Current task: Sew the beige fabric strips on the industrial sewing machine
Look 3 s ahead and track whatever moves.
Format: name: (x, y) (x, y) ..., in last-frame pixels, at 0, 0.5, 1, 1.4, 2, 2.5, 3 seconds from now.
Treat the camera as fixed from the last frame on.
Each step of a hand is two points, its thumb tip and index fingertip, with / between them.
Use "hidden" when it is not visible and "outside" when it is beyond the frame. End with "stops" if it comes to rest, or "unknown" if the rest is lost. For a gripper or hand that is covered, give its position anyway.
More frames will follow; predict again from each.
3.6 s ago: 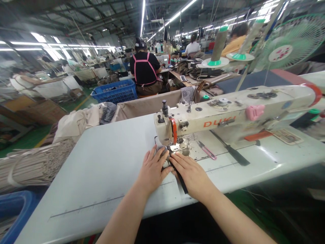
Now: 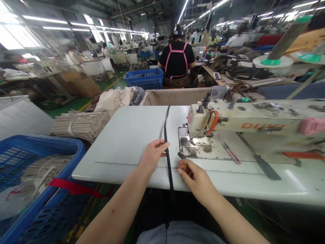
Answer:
long black strap: (167, 149) (175, 152) (176, 153) (180, 153) (182, 153) stops
black-handled screwdriver: (257, 158) (257, 158) (257, 158) (257, 158) (262, 159) (284, 174) (267, 191)
left hand: (171, 142)/(168, 144) (177, 144)/(177, 147) (179, 145)/(179, 145) (183, 146)/(183, 148) (185, 146)/(184, 148) (186, 147)/(185, 148) (187, 147)/(186, 148)
right hand: (178, 169)/(177, 165) (177, 171)/(178, 172) (179, 172)/(181, 173) (191, 172)/(188, 170) (264, 165)/(271, 161) (285, 180)/(288, 177) (262, 197)/(267, 200)

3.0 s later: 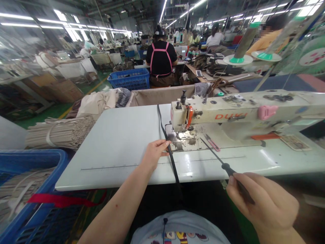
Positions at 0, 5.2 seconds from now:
black-handled screwdriver: (225, 167) (234, 144)

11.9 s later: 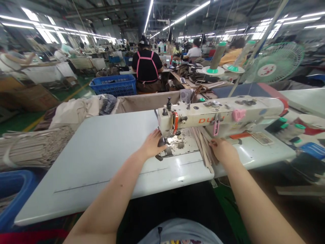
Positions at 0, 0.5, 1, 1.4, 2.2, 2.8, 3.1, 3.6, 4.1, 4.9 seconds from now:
long black strap: (156, 114) (154, 126) (152, 125) (151, 124) (151, 123) (153, 124) (153, 125) (152, 124) (145, 124) (139, 129)
single beige fabric strip: (213, 153) (202, 175) (181, 174) (181, 172) (178, 172) (175, 166) (174, 164) (170, 156) (169, 150) (167, 145)
left hand: (166, 145)/(165, 132) (156, 142)/(158, 139) unknown
right hand: (211, 143)/(211, 142) (196, 166)/(192, 163) (179, 165)/(171, 158) (178, 163)/(171, 156) (177, 163)/(170, 156) (174, 165)/(171, 154) (175, 164)/(171, 153) (176, 164)/(172, 152) (176, 164)/(171, 152) (174, 159)/(169, 150)

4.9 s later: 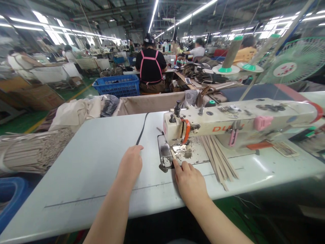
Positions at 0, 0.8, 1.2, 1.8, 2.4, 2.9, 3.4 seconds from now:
long black strap: (141, 134) (132, 148) (126, 153) (117, 158) (110, 162) (107, 166) (107, 167)
single beige fabric strip: (172, 152) (168, 140) (158, 134) (154, 139) (149, 142) stops
left hand: (136, 154)/(143, 147) (120, 193)/(126, 190) (107, 200)/(115, 198) (98, 214)/(101, 224) (108, 191)/(108, 175) (108, 190)/(104, 176) (102, 187)/(103, 176)
right hand: (181, 171)/(175, 159) (181, 167)/(173, 155) (180, 166)/(172, 152) (181, 167)/(173, 151) (178, 169)/(175, 158) (178, 169)/(175, 159) (175, 171)/(172, 164)

